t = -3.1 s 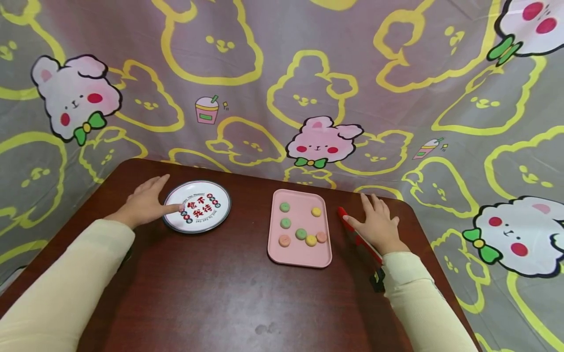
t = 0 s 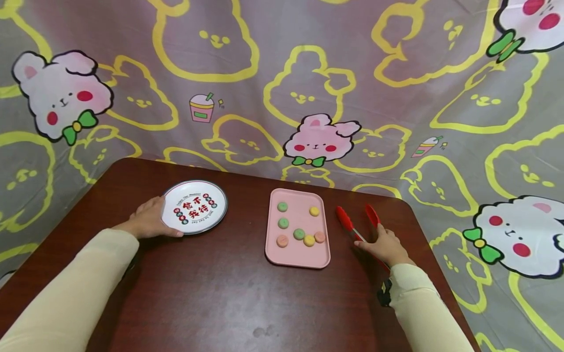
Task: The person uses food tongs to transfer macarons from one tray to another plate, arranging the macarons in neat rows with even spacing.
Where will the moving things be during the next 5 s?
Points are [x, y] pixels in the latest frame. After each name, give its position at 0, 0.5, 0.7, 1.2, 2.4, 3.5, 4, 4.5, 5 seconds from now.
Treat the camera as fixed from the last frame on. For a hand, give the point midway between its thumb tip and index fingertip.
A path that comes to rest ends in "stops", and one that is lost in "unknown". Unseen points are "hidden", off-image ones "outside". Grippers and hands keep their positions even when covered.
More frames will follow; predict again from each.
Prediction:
red-tipped food tongs: [366, 238] [366, 238] [366, 238] [366, 238] [366, 239] [371, 234] [370, 229] [368, 225] [365, 222]
right hand: [368, 235] [370, 239] [370, 239] [371, 240] [371, 241] [373, 236] [373, 231] [371, 227] [366, 223]

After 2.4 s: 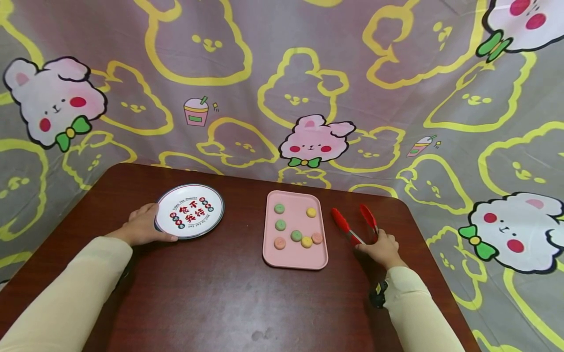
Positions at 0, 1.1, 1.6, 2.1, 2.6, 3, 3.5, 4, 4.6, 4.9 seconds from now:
red-tipped food tongs: [362, 239] [367, 234] [366, 229] [364, 224] [360, 221] [355, 219] [352, 220] [346, 221] [338, 222] [334, 224]
right hand: [368, 241] [370, 236] [369, 231] [367, 227] [363, 223] [356, 221] [355, 221] [347, 221] [339, 224] [337, 225]

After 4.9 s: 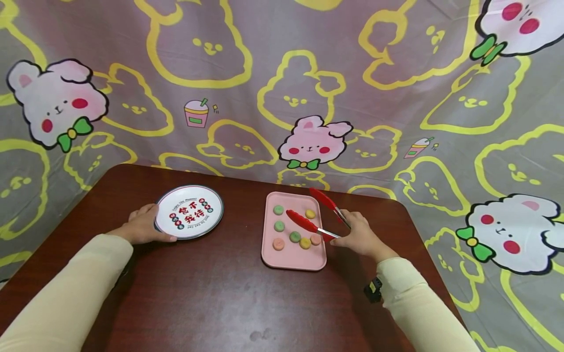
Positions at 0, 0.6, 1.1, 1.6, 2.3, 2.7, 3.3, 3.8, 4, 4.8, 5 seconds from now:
red-tipped food tongs: [332, 225] [327, 227] [325, 230] [323, 232] [325, 235] [324, 239] [323, 246] [321, 247] stops
right hand: [335, 226] [331, 230] [329, 233] [327, 236] [329, 238] [329, 242] [326, 249] [325, 251] [325, 252] stops

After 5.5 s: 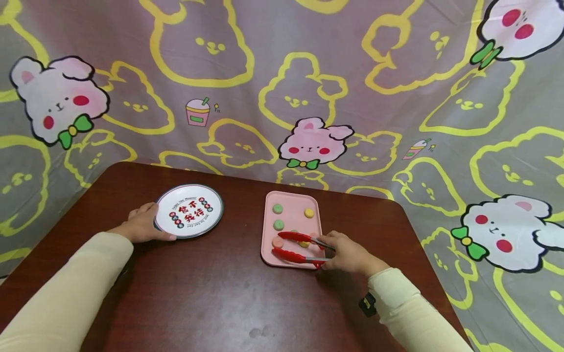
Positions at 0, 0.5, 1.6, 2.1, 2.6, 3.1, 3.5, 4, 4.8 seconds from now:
red-tipped food tongs: [316, 250] [315, 249] [316, 247] [319, 242] [318, 233] [315, 225] [313, 220] [306, 214] [296, 209]
pink macaron: [278, 242] [278, 241] [279, 238] [283, 230] [282, 220] [279, 210] [277, 204] [271, 198] [262, 193]
right hand: [318, 253] [316, 252] [319, 250] [322, 246] [321, 237] [319, 230] [316, 224] [310, 219] [300, 212]

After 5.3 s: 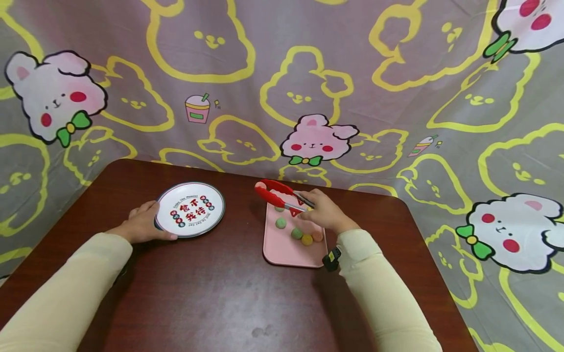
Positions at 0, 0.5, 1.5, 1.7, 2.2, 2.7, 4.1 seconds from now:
red-tipped food tongs: [293, 201] [287, 198] [271, 191] [267, 191] [260, 194] [253, 194] [231, 197]
pink macaron: [260, 186] [255, 181] [240, 175] [236, 174] [230, 177] [223, 178] [202, 186]
right hand: [298, 205] [292, 200] [275, 195] [272, 196] [265, 197] [258, 196] [236, 201]

